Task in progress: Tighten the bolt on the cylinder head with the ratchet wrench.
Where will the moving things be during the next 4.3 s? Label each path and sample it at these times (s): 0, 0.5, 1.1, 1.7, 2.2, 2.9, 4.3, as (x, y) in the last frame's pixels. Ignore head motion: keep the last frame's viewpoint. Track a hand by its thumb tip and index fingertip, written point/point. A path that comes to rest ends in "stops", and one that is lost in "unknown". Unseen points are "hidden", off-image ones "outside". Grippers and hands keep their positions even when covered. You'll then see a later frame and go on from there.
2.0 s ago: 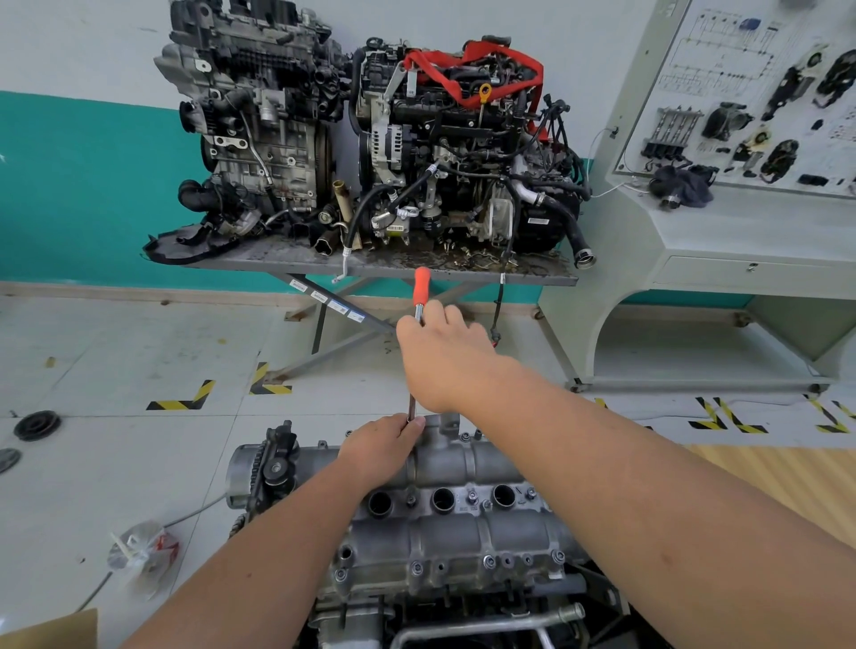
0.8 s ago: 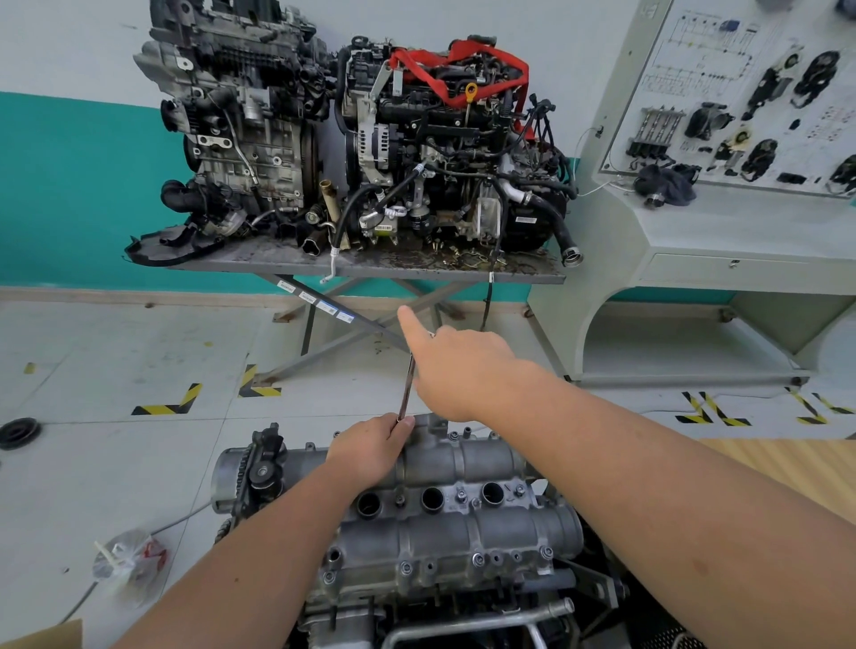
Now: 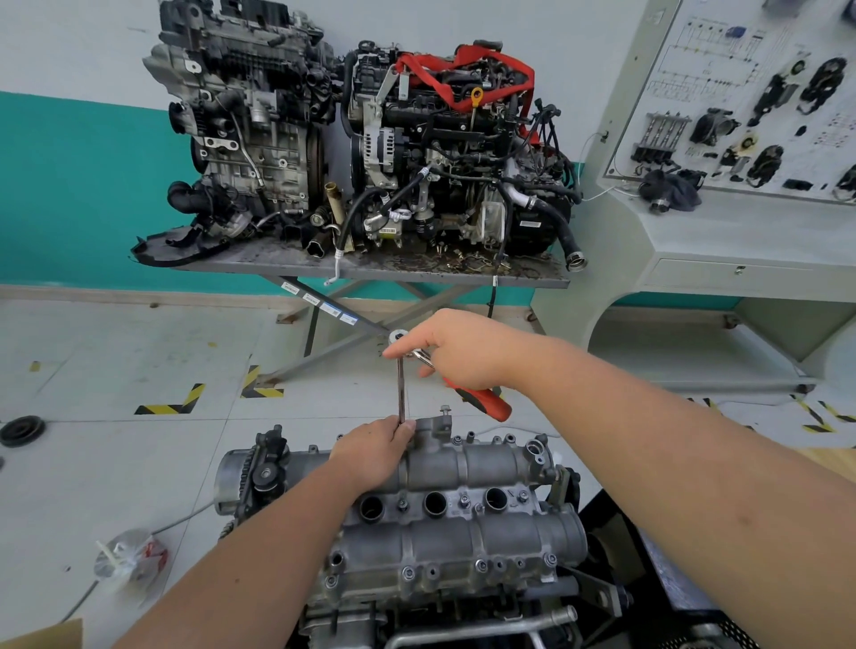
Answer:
red-handled ratchet wrench with extension bar: (431, 361) (365, 375) (388, 324) (460, 349) (422, 406) (356, 331) (367, 362)
left hand: (410, 419)/(399, 440) (411, 420)/(401, 440) (413, 418)/(400, 446) (412, 419)/(401, 444) (406, 429)/(403, 438) (404, 411)/(408, 439) (408, 409)/(418, 425)
right hand: (450, 350)/(378, 353) (377, 374)/(415, 373) (379, 341)/(376, 353) (404, 340)/(426, 342) (418, 379)/(399, 364) (372, 333)/(382, 361) (379, 364)/(382, 320)

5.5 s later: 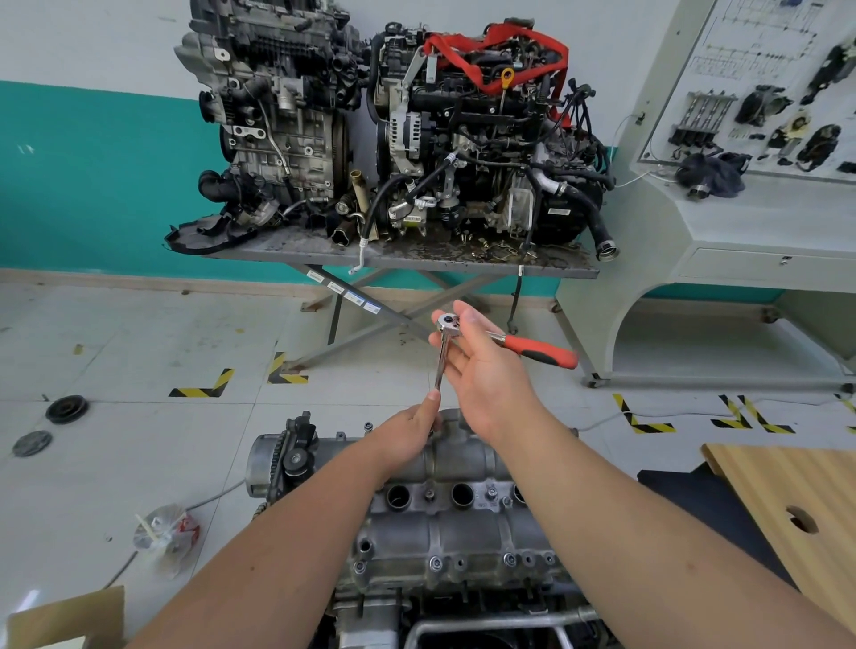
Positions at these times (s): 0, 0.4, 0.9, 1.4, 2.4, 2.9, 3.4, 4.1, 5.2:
red-handled ratchet wrench with extension bar: (492, 336) (426, 370) (400, 315) (444, 290) (448, 363) (403, 311) (458, 306) (422, 354) (469, 323)
left hand: (436, 385)/(446, 430) (439, 393)/(445, 424) (435, 391)/(436, 420) (464, 305)/(460, 320) (463, 316)/(468, 337) (437, 312)/(442, 316) (435, 317)/(437, 315) (442, 305)/(468, 312) (454, 323)/(442, 328)
right hand: (457, 317)/(447, 305) (439, 352)/(426, 341) (419, 316)/(426, 333) (431, 316)/(421, 313) (470, 474)/(502, 425) (468, 475)/(496, 428) (469, 480)/(487, 430) stops

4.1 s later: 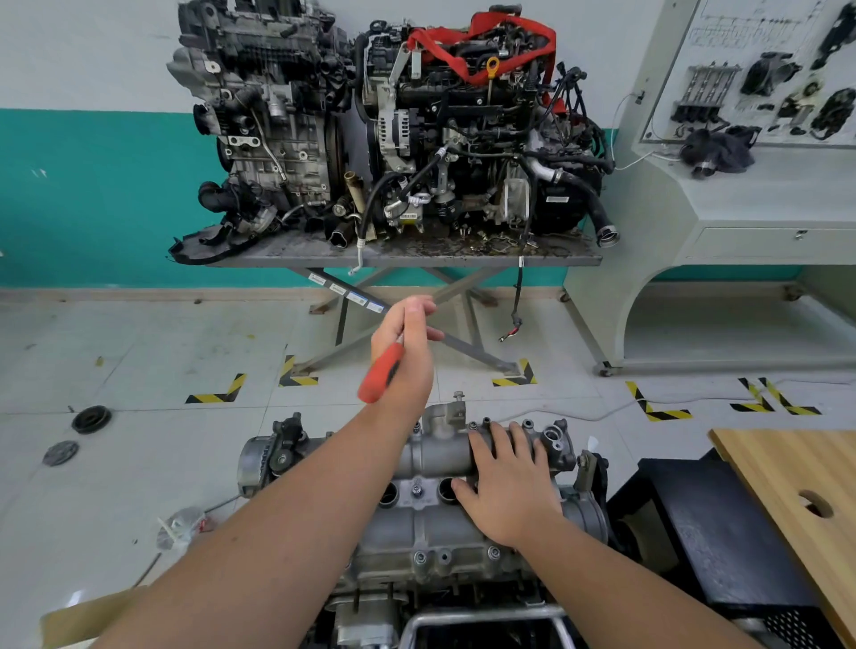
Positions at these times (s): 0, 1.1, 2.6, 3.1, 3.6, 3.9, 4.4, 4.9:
red-handled ratchet wrench with extension bar: (395, 352) (444, 318) (446, 332) (372, 362) (390, 301) (436, 308) (416, 383) (356, 335)
left hand: (411, 302)/(439, 308) (429, 319)/(418, 325) (433, 322)/(416, 339) (392, 308)/(421, 311) (412, 325)/(415, 337) (391, 323)/(411, 320) (427, 328)/(434, 349) (396, 313)/(409, 318)

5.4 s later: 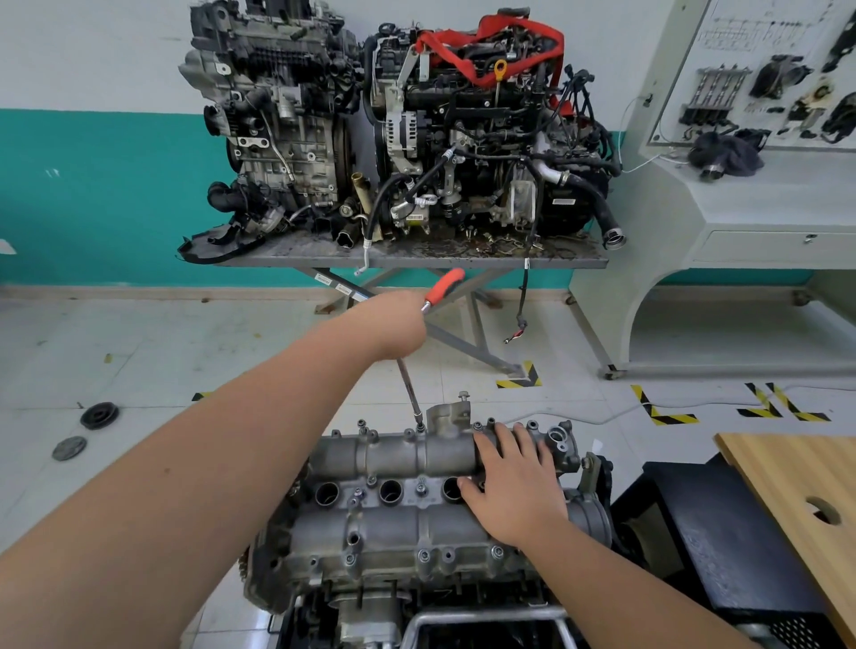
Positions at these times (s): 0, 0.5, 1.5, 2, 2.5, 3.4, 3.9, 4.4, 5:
red-handled ratchet wrench with extension bar: (429, 302) (443, 370) (441, 308) (428, 375) (396, 309) (391, 366) (406, 303) (463, 353) (380, 320)
left hand: (404, 325)/(415, 327) (464, 326)/(451, 347) (405, 324)/(420, 328) (447, 328)/(451, 350) (424, 318)/(424, 325) (403, 313)/(429, 323) (421, 330)/(424, 339) (463, 334)/(439, 345) (404, 313)/(427, 329)

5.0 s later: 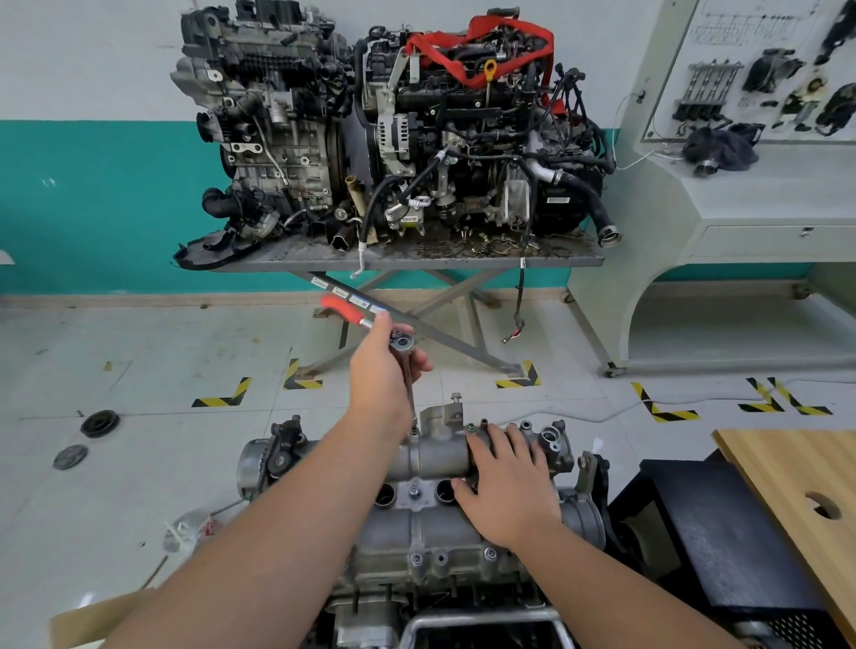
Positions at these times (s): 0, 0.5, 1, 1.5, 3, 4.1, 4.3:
red-handled ratchet wrench with extension bar: (368, 324) (445, 326) (411, 376) (379, 310) (441, 309) stops
left hand: (392, 316)/(415, 331) (397, 332)/(420, 337) (425, 327)/(444, 340) (400, 337)/(407, 344) (439, 324)/(419, 331) (451, 325)/(422, 334) (442, 308)/(427, 333)

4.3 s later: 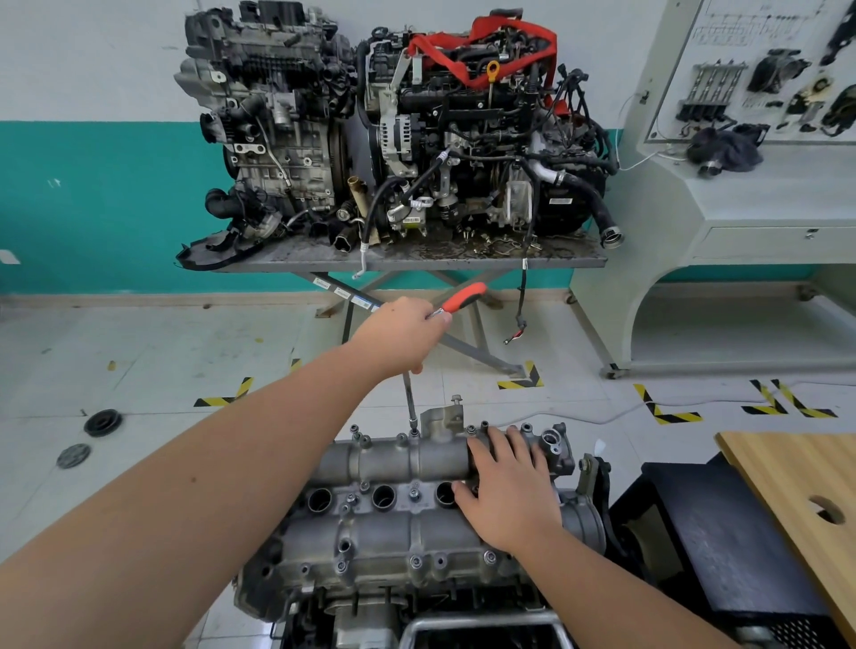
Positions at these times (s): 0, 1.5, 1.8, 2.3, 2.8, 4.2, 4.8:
red-handled ratchet wrench with extension bar: (439, 312) (394, 314) (407, 283) (327, 296) (329, 309) (387, 327) (372, 344)
left hand: (443, 310)/(427, 335) (398, 306)/(400, 317) (405, 267)/(413, 283) (322, 283)/(341, 296) (324, 293)/(339, 305) (373, 333)/(351, 339) (377, 360)/(356, 356)
right hand: (458, 478)/(469, 435) (405, 409)/(417, 421) (396, 386)/(410, 408) (340, 398)/(350, 413) (344, 404)/(355, 420) (379, 375)/(387, 390) (382, 330)/(344, 337)

